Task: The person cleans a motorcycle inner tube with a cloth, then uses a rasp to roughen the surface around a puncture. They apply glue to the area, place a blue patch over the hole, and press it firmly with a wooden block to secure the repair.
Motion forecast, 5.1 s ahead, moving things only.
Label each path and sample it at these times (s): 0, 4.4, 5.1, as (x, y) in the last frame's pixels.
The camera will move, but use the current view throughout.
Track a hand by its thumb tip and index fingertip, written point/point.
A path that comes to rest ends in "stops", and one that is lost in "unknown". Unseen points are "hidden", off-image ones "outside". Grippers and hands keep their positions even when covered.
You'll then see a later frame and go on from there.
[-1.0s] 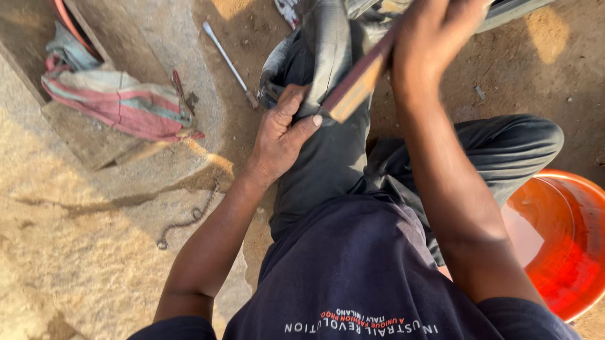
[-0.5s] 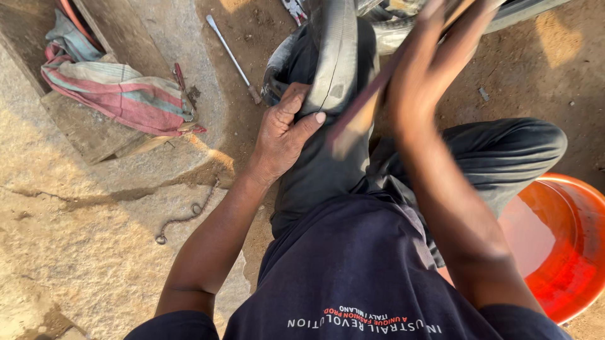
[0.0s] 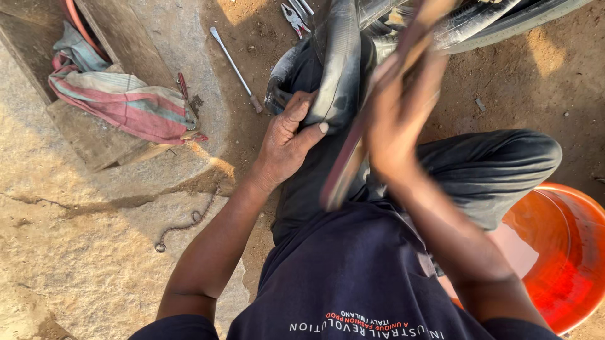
wooden rasp with maroon abrasive face: (376, 99) (394, 69) (353, 103)
left hand: (325, 128)/(333, 102) (322, 129)/(336, 114) (323, 131)/(336, 115)
right hand: (391, 69)/(440, 33) outside (364, 80)/(389, 54)

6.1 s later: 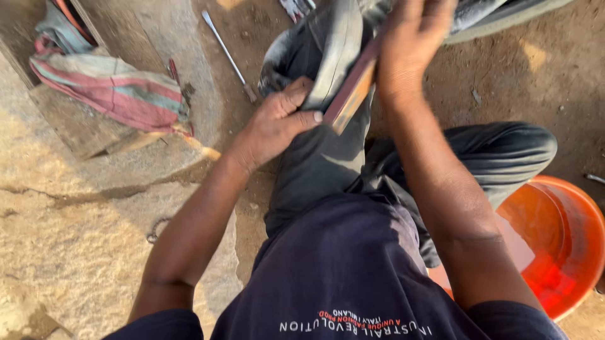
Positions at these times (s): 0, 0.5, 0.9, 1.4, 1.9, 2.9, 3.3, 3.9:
wooden rasp with maroon abrasive face: (374, 59) (385, 61) (377, 63) (385, 64) (387, 75) (360, 107) (361, 106) (341, 98)
left hand: (321, 116)/(333, 102) (322, 115)/(327, 100) (325, 116)/(331, 102) (323, 113)/(321, 93) (326, 115)/(326, 98) (322, 121)/(322, 95) (318, 120)/(322, 85) (315, 122)/(327, 82)
right hand: outside (425, 0)/outside outside outside (422, 13)/outside (380, 62)/(412, 32) (385, 57)/(395, 43) (366, 36)/(384, 24)

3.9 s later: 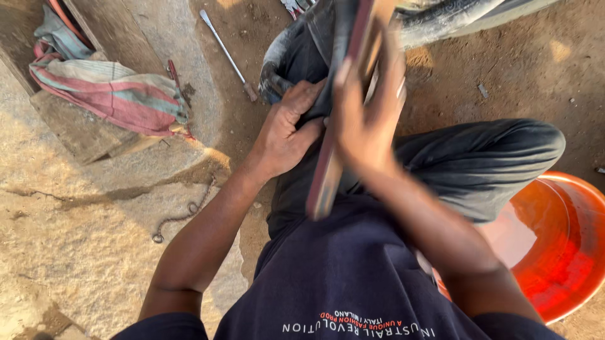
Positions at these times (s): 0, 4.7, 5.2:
wooden rasp with maroon abrasive face: (346, 99) (365, 58) (374, 56)
left hand: (320, 122)/(332, 82) (315, 115)/(327, 100) (312, 114)/(326, 99)
right hand: (371, 36)/(389, 23) outside outside

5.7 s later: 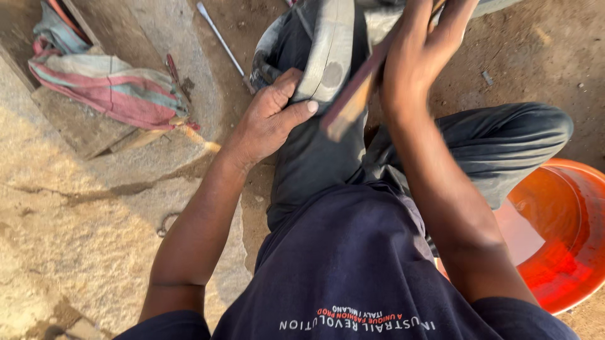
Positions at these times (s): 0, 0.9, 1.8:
wooden rasp with maroon abrasive face: (376, 55) (372, 69) (374, 59)

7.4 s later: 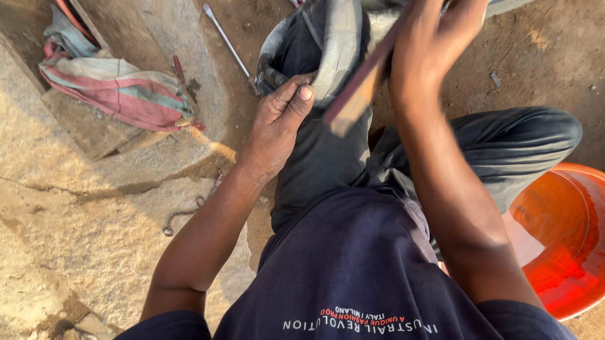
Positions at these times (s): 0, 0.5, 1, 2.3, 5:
wooden rasp with maroon abrasive face: (388, 53) (388, 62) (378, 86) hidden (369, 51)
right hand: outside outside (412, 6)/(421, 6) unknown

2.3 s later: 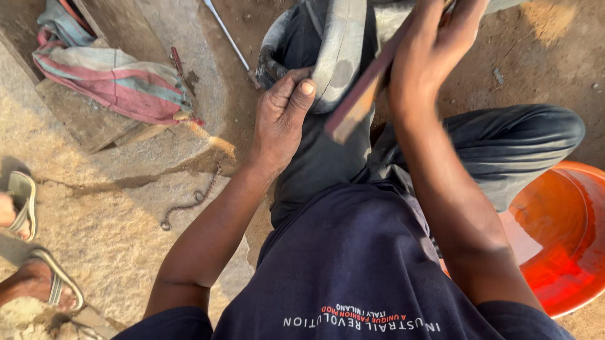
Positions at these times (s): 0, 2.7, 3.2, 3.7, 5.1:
wooden rasp with maroon abrasive face: hidden (373, 43) (388, 40) hidden hidden
grey rubber inner tube: (341, 51) (342, 34) (346, 40) (349, 40) (353, 37)
left hand: (313, 81)/(325, 74) (318, 84)/(331, 67) (319, 87)/(331, 86) (320, 90)/(335, 82) (327, 91)/(335, 67)

